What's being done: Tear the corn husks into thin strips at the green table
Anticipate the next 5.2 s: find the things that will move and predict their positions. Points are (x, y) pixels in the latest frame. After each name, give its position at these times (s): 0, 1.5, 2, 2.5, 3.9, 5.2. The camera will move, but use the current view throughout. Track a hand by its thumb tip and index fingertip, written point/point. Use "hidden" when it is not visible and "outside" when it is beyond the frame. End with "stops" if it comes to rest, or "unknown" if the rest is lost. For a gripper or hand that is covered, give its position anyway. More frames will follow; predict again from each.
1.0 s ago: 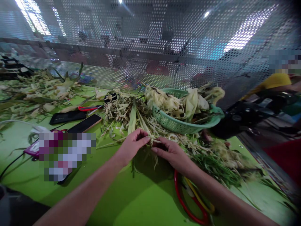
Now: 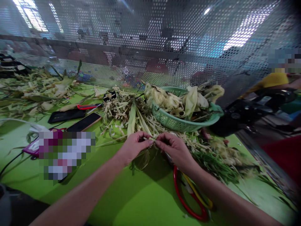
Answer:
red and yellow scissors: (185, 184) (178, 176) (197, 164) (176, 149) (168, 156) (170, 156)
small knotted husk piece: (153, 140) (144, 133) (142, 131) (141, 131) (145, 133) (145, 134)
left hand: (155, 141)/(151, 140) (146, 133)/(147, 133) (145, 131)/(144, 132) (144, 130)/(143, 132) (148, 131)/(146, 134) (147, 134)/(146, 135)
right hand: (155, 140)/(157, 143) (187, 182)/(176, 161) (203, 173)/(190, 158) (172, 154)/(165, 136) (165, 159)/(156, 142) (164, 156)/(157, 146)

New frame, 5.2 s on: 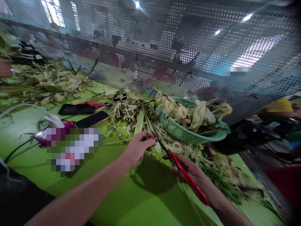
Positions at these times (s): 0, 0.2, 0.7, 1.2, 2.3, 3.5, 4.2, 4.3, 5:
red and yellow scissors: (179, 166) (178, 165) (192, 168) (189, 186) stops
small knotted husk piece: (155, 140) (155, 140) (152, 136) (156, 139) (163, 144) (159, 141) (134, 94) hidden hidden
left hand: (157, 140)/(156, 141) (158, 140)/(156, 141) (151, 136)/(155, 135) (157, 140)/(157, 135) (163, 147)/(162, 146) (163, 136)/(159, 136) (138, 99)/(136, 96) (142, 106)/(139, 105) (141, 126)/(141, 124)
right hand: (172, 165)/(164, 153) (170, 165)/(164, 158) (188, 168)/(183, 158) (173, 146)/(168, 142) (167, 141)/(166, 142) (160, 149)/(161, 152) (160, 149)/(158, 149) (161, 148)/(158, 147) (169, 142)/(166, 140)

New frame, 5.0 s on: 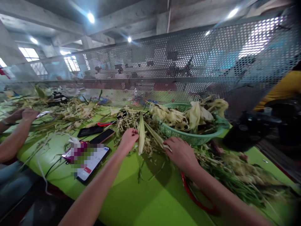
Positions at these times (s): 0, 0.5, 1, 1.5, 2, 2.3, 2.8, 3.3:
long green corn husk: (142, 133) (150, 133) (151, 136) (143, 137) (140, 135) (139, 132) stops
pale corn husk: (155, 136) (155, 136) (155, 136) (155, 136) (156, 138) (158, 132) (147, 129) (159, 126)
left hand: (139, 136)/(139, 134) (153, 144)/(151, 143) (152, 144)/(152, 143) (154, 146)/(155, 145) (144, 134)/(138, 129) (149, 136)/(144, 132) (153, 143)/(154, 142) (156, 146)/(156, 147)
right hand: (166, 146)/(163, 145) (157, 151)/(157, 145) (160, 147)/(158, 145) (157, 152)/(156, 148) (167, 147)/(168, 146) (169, 141)/(168, 143) (159, 145)/(160, 147) (159, 146)/(159, 147)

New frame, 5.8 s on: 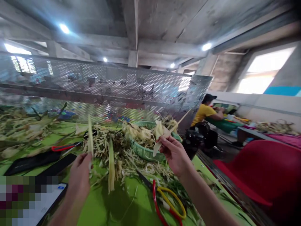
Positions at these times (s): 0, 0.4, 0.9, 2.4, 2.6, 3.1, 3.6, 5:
long green corn husk: (111, 166) (111, 166) (111, 166) (111, 166) (111, 166) (111, 166) (111, 166) (120, 149)
pale corn husk: (168, 134) (127, 147) (137, 148) (148, 142) (165, 148) (134, 155) (143, 154) (136, 168)
left hand: (92, 152)/(91, 155) (123, 161)/(121, 164) (128, 166)/(127, 166) (53, 149)/(51, 151) (64, 148)/(60, 151) (130, 169)/(130, 171) (129, 170)/(129, 179) (126, 165)/(124, 166)
right hand: (161, 138)/(162, 141) (127, 168)/(126, 168) (130, 164)/(132, 163) (158, 143)/(159, 145) (160, 140)/(163, 140) (130, 167)/(131, 160) (139, 157)/(141, 157) (128, 178)/(129, 173)

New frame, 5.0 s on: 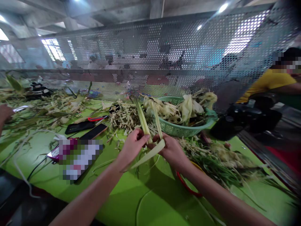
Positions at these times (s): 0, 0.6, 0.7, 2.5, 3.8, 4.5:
long green corn husk: (143, 122) (138, 125) (134, 126) (141, 124) (156, 124) (173, 138)
pale corn husk: (159, 139) (160, 142) (160, 141) (159, 144) (163, 145) hidden
left hand: (150, 136)/(147, 137) (150, 139)/(147, 136) (150, 139)/(147, 136) (146, 139)/(147, 137) (148, 143)/(150, 138) (149, 148)/(152, 142)

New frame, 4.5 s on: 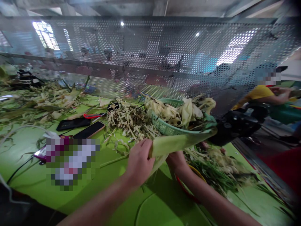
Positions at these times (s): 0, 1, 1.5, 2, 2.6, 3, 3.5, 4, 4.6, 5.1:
long green corn husk: (176, 142) (131, 116) (132, 124) stops
pale corn husk: hidden (191, 138) (184, 156) (176, 166) (135, 144) (127, 144) (130, 141) (127, 142) (131, 140) (140, 141)
left hand: (151, 151)/(154, 144) (130, 119)/(123, 109) (182, 165)/(183, 152) (171, 182)/(171, 186) (144, 153)/(145, 156) (137, 148)/(139, 151) (139, 149)/(141, 150) (138, 150)/(139, 151) (140, 151)/(142, 153) (148, 158)/(148, 159)

